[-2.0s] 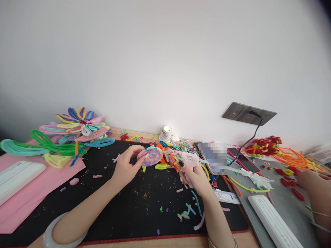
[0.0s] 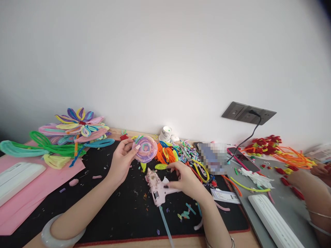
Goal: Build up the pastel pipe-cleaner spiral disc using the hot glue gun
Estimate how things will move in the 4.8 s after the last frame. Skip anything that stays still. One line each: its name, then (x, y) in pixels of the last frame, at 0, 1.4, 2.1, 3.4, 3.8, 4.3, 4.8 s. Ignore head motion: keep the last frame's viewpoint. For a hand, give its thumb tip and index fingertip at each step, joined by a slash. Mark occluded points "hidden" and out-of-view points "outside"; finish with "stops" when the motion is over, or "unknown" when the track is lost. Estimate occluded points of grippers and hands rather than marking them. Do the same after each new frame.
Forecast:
pastel pipe-cleaner spiral disc: (145, 149) (157, 160) (155, 158) stops
left hand: (139, 145)/(134, 142) (150, 158)/(144, 153) (149, 156)/(142, 151) stops
right hand: (167, 184)/(166, 169) (195, 151)/(191, 154) (189, 142)/(184, 142) (178, 158)/(179, 160) (178, 162)/(177, 154) (176, 161)/(177, 163) (178, 161)/(178, 161)

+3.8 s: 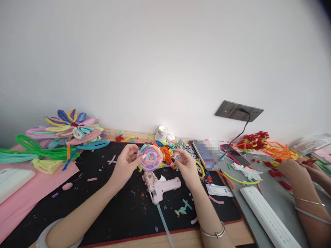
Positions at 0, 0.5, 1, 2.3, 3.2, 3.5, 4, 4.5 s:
pastel pipe-cleaner spiral disc: (151, 158) (151, 158) (151, 158) (154, 163) (154, 164) (154, 164) (151, 158) (149, 159)
short pale pink pipe-cleaner piece: (175, 156) (173, 158) (173, 158) (174, 158) (175, 156) (177, 157) (165, 153) (153, 158)
left hand: (146, 156)/(138, 150) (146, 156)/(139, 150) (146, 156)/(138, 150) (149, 161)/(144, 153) (149, 161)/(147, 152) (149, 161)/(146, 152) (145, 157)/(144, 154) (144, 157)/(149, 158)
right hand: (174, 160)/(173, 152) (173, 160)/(173, 161) (174, 159)/(174, 159) (175, 159)/(174, 156) (176, 157)/(174, 154) (178, 157)/(178, 157) (169, 155)/(167, 154) (157, 161)/(155, 160)

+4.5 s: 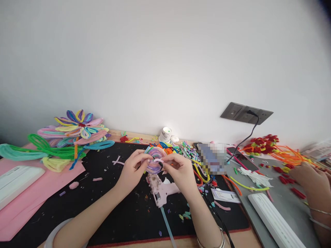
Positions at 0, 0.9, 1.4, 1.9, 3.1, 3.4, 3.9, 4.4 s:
pastel pipe-cleaner spiral disc: (154, 161) (156, 162) (157, 163) (158, 163) (159, 164) (159, 167) stops
short pale pink pipe-cleaner piece: (158, 160) (155, 160) (156, 161) (157, 162) (167, 155) (168, 153) (163, 156) (163, 155)
left hand: (148, 159)/(153, 160) (153, 163)/(155, 160) (152, 164)/(155, 161) (153, 164)/(155, 162) (151, 163)/(152, 161) (152, 165)/(153, 156) stops
right hand: (161, 163)/(159, 163) (162, 163)/(157, 162) (163, 161)/(157, 160) (163, 161)/(157, 159) (175, 157)/(171, 157) (177, 158)/(173, 154) (173, 158)/(167, 158) (173, 156)/(166, 157)

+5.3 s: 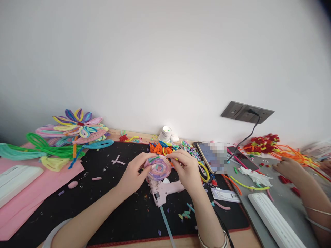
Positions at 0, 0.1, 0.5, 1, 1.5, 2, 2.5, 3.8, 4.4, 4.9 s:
pastel pipe-cleaner spiral disc: (159, 168) (159, 168) (159, 167) (158, 167) (158, 166) (158, 167) (158, 167) (158, 167) (157, 174) (157, 175)
left hand: (151, 164)/(157, 157) (151, 164)/(157, 157) (150, 164)/(157, 157) (152, 163)/(156, 156) (153, 162)/(154, 154) (152, 160)/(152, 153) (153, 161)/(151, 153) (153, 161)/(151, 154) (154, 163)/(155, 163) (154, 163)/(155, 164)
right hand: (173, 157)/(165, 159) (172, 158)/(165, 159) (174, 160)/(165, 159) (174, 160)/(168, 159) (170, 163)/(165, 155) (166, 165)/(161, 154) (166, 165)/(162, 155) (165, 164)/(165, 154) (160, 168)/(160, 164) (162, 168)/(160, 165)

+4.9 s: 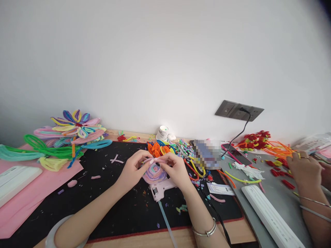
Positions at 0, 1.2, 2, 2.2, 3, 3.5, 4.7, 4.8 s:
pastel pipe-cleaner spiral disc: (155, 171) (154, 172) (154, 172) (154, 172) (155, 161) (146, 152) (148, 158) (148, 159)
pale pink hot glue gun: (159, 188) (159, 188) (159, 188) (159, 188) (159, 188) (157, 184) (178, 157) (178, 157)
left hand: (152, 160)/(153, 160) (152, 162)/(153, 161) (151, 161)/(154, 162) (151, 162)/(154, 162) (154, 159)/(151, 155) (144, 152)/(138, 144) (146, 157)/(148, 151) (146, 157)/(148, 151)
right hand: (159, 164)/(157, 162) (157, 164)/(157, 161) (157, 163)/(157, 161) (157, 164)/(157, 161) (160, 160)/(165, 153) (171, 190)/(159, 172) (174, 161)/(172, 169) (174, 161)/(174, 170)

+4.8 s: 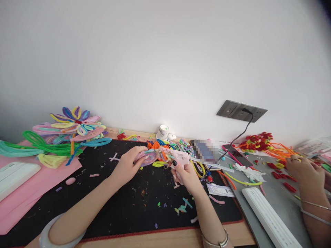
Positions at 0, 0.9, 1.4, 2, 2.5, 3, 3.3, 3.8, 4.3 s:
left hand: (145, 156)/(148, 150) (144, 154)/(146, 149) (142, 153)/(144, 148) (145, 156)/(147, 151) (145, 156)/(146, 151) (143, 154)/(144, 149) (142, 153)/(143, 149) stops

